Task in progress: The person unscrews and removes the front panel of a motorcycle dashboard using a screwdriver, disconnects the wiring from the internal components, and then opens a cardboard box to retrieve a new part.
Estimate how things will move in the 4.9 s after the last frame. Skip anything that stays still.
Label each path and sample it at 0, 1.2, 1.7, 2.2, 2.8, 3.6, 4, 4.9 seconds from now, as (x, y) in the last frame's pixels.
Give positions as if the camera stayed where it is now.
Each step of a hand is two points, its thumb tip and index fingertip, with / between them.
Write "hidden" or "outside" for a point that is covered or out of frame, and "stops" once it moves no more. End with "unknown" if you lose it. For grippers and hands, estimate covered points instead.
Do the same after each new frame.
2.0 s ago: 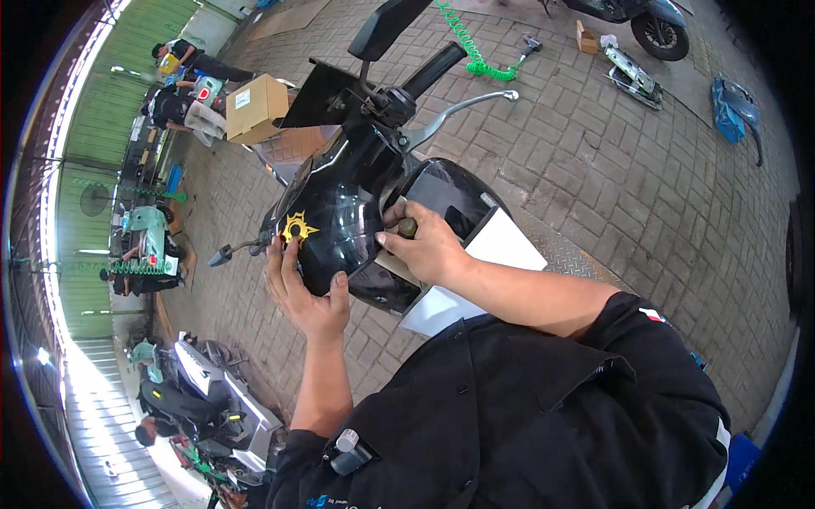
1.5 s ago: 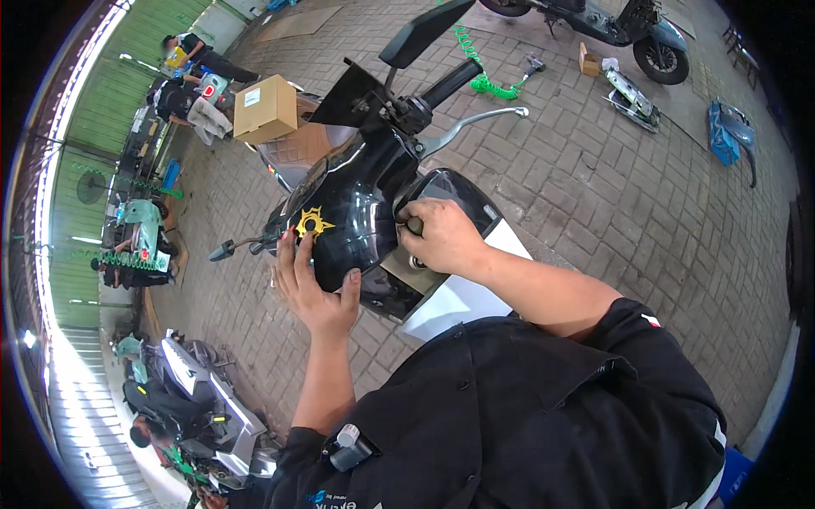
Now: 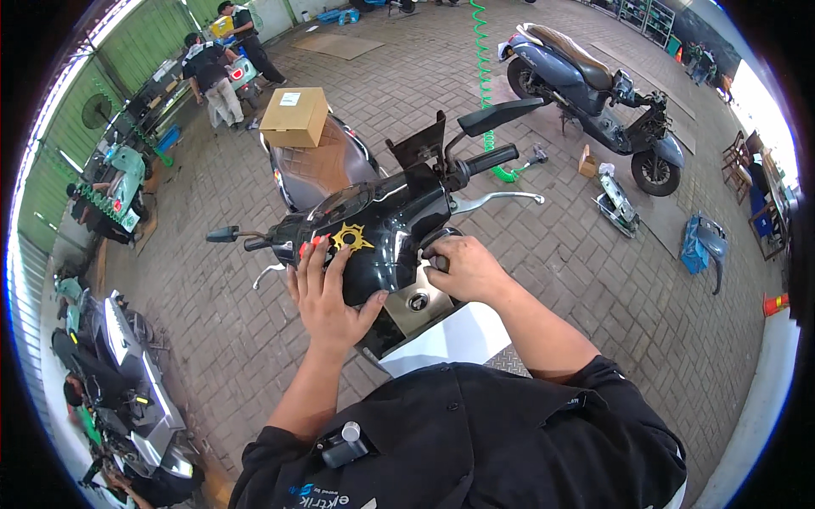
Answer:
right hand: (430, 270)/(432, 258) (424, 278)/(436, 266) (417, 266)/(428, 266) (423, 277)/(431, 268) (423, 268)/(430, 265) (421, 282)/(436, 272) (422, 272)/(435, 279) (330, 264)/(349, 278)

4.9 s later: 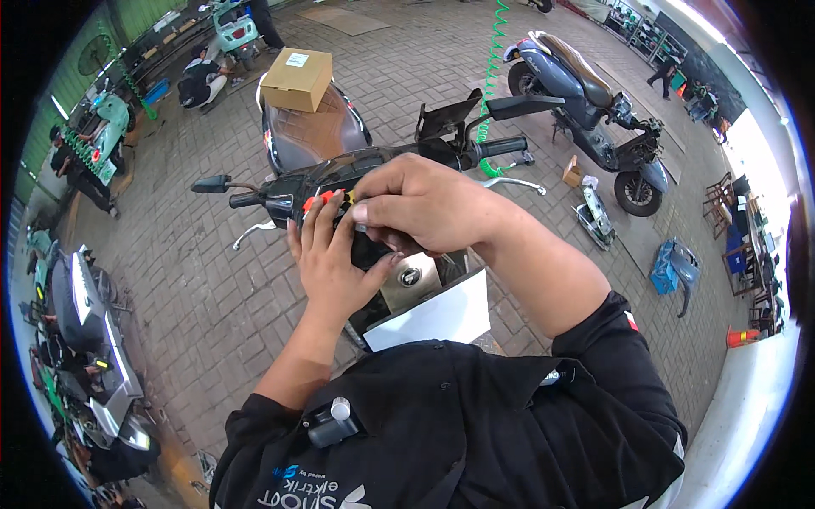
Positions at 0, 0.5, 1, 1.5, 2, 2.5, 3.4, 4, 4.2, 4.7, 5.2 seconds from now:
screwdriver with black and amber handle: hidden hidden (504, 253) (502, 268) (482, 274) (513, 299) (503, 311) (501, 312) (502, 318) (487, 313) (498, 323)
strip of glossy black tape: (360, 229) (306, 220) (262, 246) (230, 281) (302, 327) (293, 270) (298, 267) (300, 266) (290, 333) (272, 339) (251, 287)
left hand: (390, 254)/(353, 209) (309, 228)/(315, 216) (254, 241)/(264, 225) (207, 286)/(218, 296) (314, 332)/(313, 332) (289, 258)/(294, 258) (298, 249)/(298, 252) (292, 264)/(293, 269) (284, 331)/(283, 333) (268, 340)/(273, 338) (250, 295)/(251, 285)
right hand: (353, 217)/(367, 236) (310, 213)/(339, 227) (466, 202)/(455, 224) (495, 218)/(478, 234) (470, 228)/(460, 240) (503, 255)/(492, 263) (485, 270)/(478, 280) (481, 271)/(477, 281) (482, 276)/(477, 286) (460, 276)/(457, 286) (472, 285)/(468, 293)

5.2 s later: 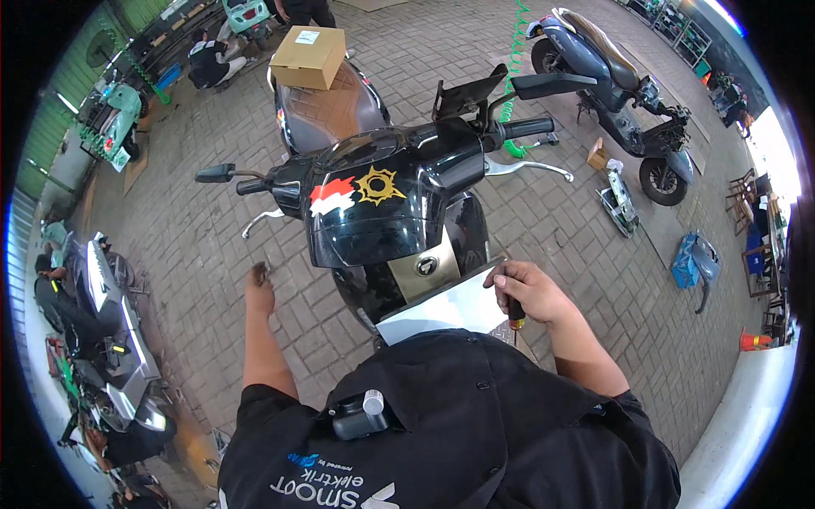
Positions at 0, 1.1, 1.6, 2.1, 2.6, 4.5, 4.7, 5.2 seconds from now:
screwdriver with black and amber handle: (516, 319) (491, 217) (486, 237) (494, 235) (500, 242) (483, 260) (489, 251) (483, 246)
left hand: (263, 279)/(263, 269) (353, 266)/(335, 210) (351, 256)/(337, 211) (466, 268)/(492, 214) (499, 252)/(499, 228) (373, 259)/(352, 216) (371, 260)/(355, 216) (419, 274)/(425, 242)
right hand: (491, 277)/(486, 285) (528, 192)/(530, 182) (500, 230)/(506, 225) (513, 224)/(513, 224) (624, 203)/(589, 186) (484, 275)/(494, 257) (492, 267)/(501, 248) (487, 260)/(497, 244)

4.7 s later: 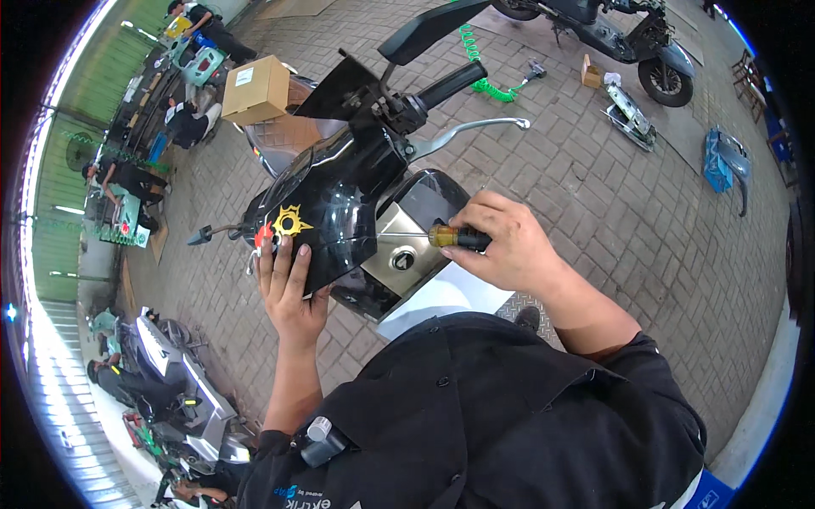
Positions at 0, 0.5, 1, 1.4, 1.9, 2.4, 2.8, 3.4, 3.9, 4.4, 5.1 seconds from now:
screwdriver with black and amber handle: (444, 235) (437, 232) (466, 224) (468, 230) (469, 249) (457, 286) (471, 257) (462, 233) (470, 236) (474, 239) (440, 309)
black headlight trim ring: (345, 271) (345, 271) (345, 271) (345, 271) (345, 271) (345, 271) (345, 271) (337, 264) (327, 256) (347, 275) (348, 343)
left hand: (331, 279)/(305, 243) (377, 280)/(365, 251) (472, 232)/(455, 209) (464, 240)/(454, 218) (454, 253)/(454, 236) (447, 277)/(451, 259) (455, 270)/(461, 239) (323, 272)/(318, 239) (301, 293)/(312, 275) (319, 283)/(317, 249) (335, 346)/(322, 343)
right hand: (454, 252)/(458, 229) (445, 246)/(453, 224) (634, 129)/(604, 118) (508, 156)/(482, 160) (452, 263)/(466, 218) (441, 301)/(450, 247) (466, 280)/(453, 219) (481, 253)/(478, 194) (488, 255)/(482, 206) (489, 258)/(480, 211) (451, 333)/(425, 313)

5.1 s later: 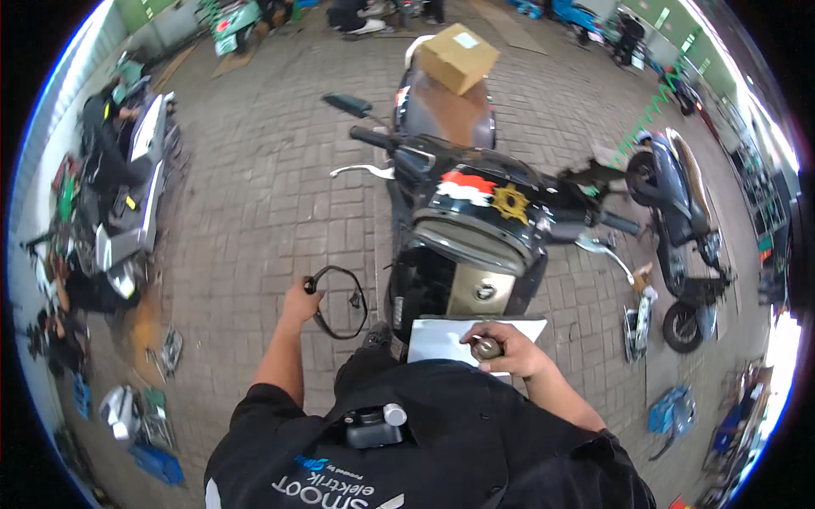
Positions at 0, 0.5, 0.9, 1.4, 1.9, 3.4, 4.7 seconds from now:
screwdriver with black and amber handle: (484, 347) (513, 369) (506, 397) (451, 360) (383, 308) hidden hidden
black headlight trim ring: (339, 302) (377, 274) (420, 248) (409, 234) (409, 234) hidden hidden
black rear-view mirror: (621, 178) (621, 178) (621, 178) (621, 178) (621, 178) (621, 178) (634, 195)
left hand: (322, 293)/(310, 279) (364, 275)/(359, 272) (406, 259)/(397, 264) (389, 278)/(391, 279) (374, 302)/(396, 292) (441, 251)/(458, 203) (512, 189)/(534, 147)
right hand: (478, 370)/(465, 341) (502, 387)/(502, 371) (493, 407)/(496, 395) (434, 363)/(438, 354) (377, 322)/(402, 310) (484, 259)/(507, 211) (611, 206)/(619, 190)

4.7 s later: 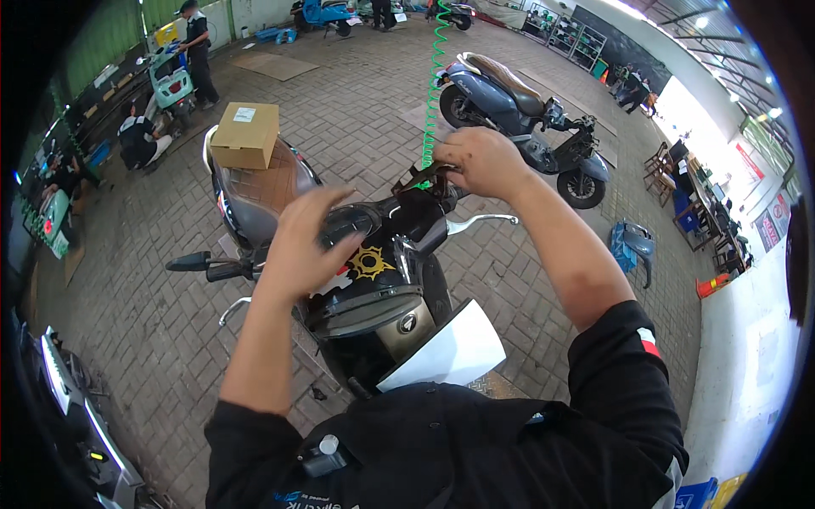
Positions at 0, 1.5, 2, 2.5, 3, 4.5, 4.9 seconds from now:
black rear-view mirror: (461, 151) (492, 145) (485, 150) stops
left hand: (356, 240)/(348, 189) (406, 187)/(419, 169) (375, 215)/(380, 169) (333, 313)/(329, 260) (351, 327)/(335, 267) (327, 318)/(316, 257) (325, 314)/(314, 254)
right hand: (448, 176)/(445, 159) (446, 191)/(447, 179) (438, 237)/(441, 202) (386, 292)/(369, 248) (393, 291)/(373, 253) (390, 288)/(377, 256) (394, 286)/(379, 256)

